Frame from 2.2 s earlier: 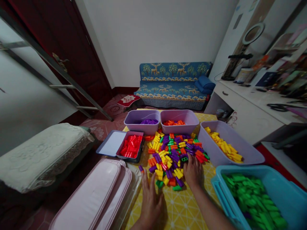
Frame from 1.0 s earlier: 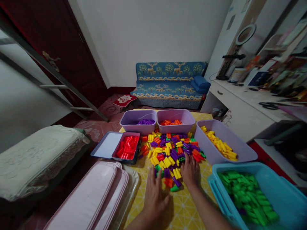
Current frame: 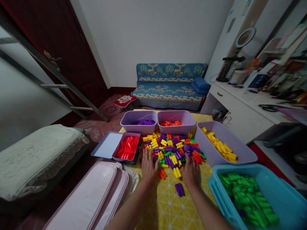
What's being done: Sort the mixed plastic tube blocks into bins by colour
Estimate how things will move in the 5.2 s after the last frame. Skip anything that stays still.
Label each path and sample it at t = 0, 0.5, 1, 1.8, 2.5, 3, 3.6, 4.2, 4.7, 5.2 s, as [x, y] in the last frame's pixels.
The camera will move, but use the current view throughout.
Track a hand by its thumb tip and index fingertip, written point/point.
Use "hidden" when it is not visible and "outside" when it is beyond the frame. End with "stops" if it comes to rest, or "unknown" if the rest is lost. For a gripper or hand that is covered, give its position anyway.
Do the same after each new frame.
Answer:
yellow tube block: hidden hidden hidden hidden [170, 156] [171, 158] [206, 135] hidden hidden hidden
right hand: [185, 165]/[186, 154] [182, 159]/[180, 154] [168, 152]/[166, 149] [159, 133]/[159, 129] [173, 148]/[172, 142] [171, 159]/[171, 153] [199, 135]/[200, 137] [187, 136]/[185, 134] [161, 146]/[163, 143] [156, 138]/[153, 134]

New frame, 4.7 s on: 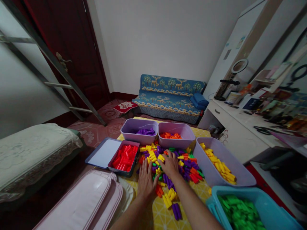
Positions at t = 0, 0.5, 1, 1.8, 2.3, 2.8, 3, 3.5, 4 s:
orange tube block: hidden hidden hidden [160, 160] [162, 159] [191, 149] [181, 156] stops
right hand: [160, 159]/[161, 156] [155, 150]/[152, 145] [156, 157]/[156, 156] [160, 164]/[159, 159] [163, 159]/[163, 160] [189, 153]/[192, 154] [184, 157]/[185, 157] [178, 162]/[177, 160] [166, 167]/[165, 163]

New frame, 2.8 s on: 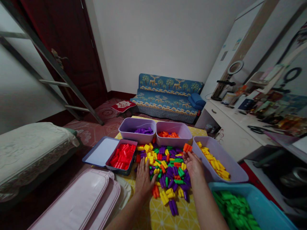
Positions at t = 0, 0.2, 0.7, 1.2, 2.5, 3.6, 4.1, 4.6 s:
orange tube block: [188, 148] [178, 154] stops
red tube block: hidden hidden [160, 157] [160, 157] hidden [126, 155] hidden hidden
yellow tube block: hidden hidden hidden hidden hidden [152, 158] [152, 159] [166, 152]
right hand: [186, 152]/[189, 152] [181, 155]/[182, 155] [175, 161]/[174, 158] [163, 165]/[162, 162] unknown

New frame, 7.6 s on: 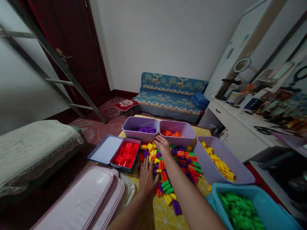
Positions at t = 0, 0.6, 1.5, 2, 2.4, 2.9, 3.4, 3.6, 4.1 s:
orange tube block: [181, 153] [178, 156] [179, 143] hidden hidden hidden hidden hidden hidden
right hand: [155, 141]/[156, 136] [179, 161]/[177, 154] [177, 143]/[178, 144] [180, 153]/[180, 149] [176, 153]/[175, 155] [164, 151]/[167, 148] [167, 151]/[167, 159] [178, 149]/[177, 148] [178, 159]/[174, 156]

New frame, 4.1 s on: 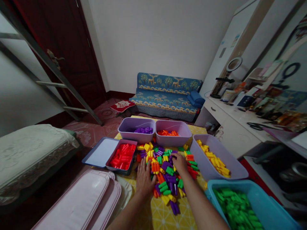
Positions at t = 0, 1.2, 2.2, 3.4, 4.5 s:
right hand: [175, 158]/[171, 155] [169, 158]/[169, 158] [157, 149]/[158, 147] [179, 180]/[189, 173] [169, 168]/[168, 167]

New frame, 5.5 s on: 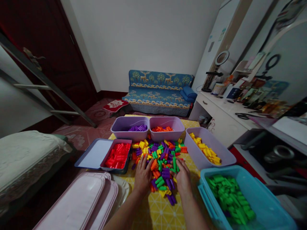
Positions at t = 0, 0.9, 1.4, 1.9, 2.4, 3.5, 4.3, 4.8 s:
green tube blocks: [175, 165] [173, 170] [213, 170] [216, 170] [215, 178] hidden hidden hidden
right hand: [176, 161]/[177, 159] [174, 159]/[172, 162] [225, 171]/[214, 161] [220, 170]/[216, 160] [170, 178]/[176, 168] [161, 199]/[155, 189] [160, 161]/[160, 152] [168, 176]/[162, 169]

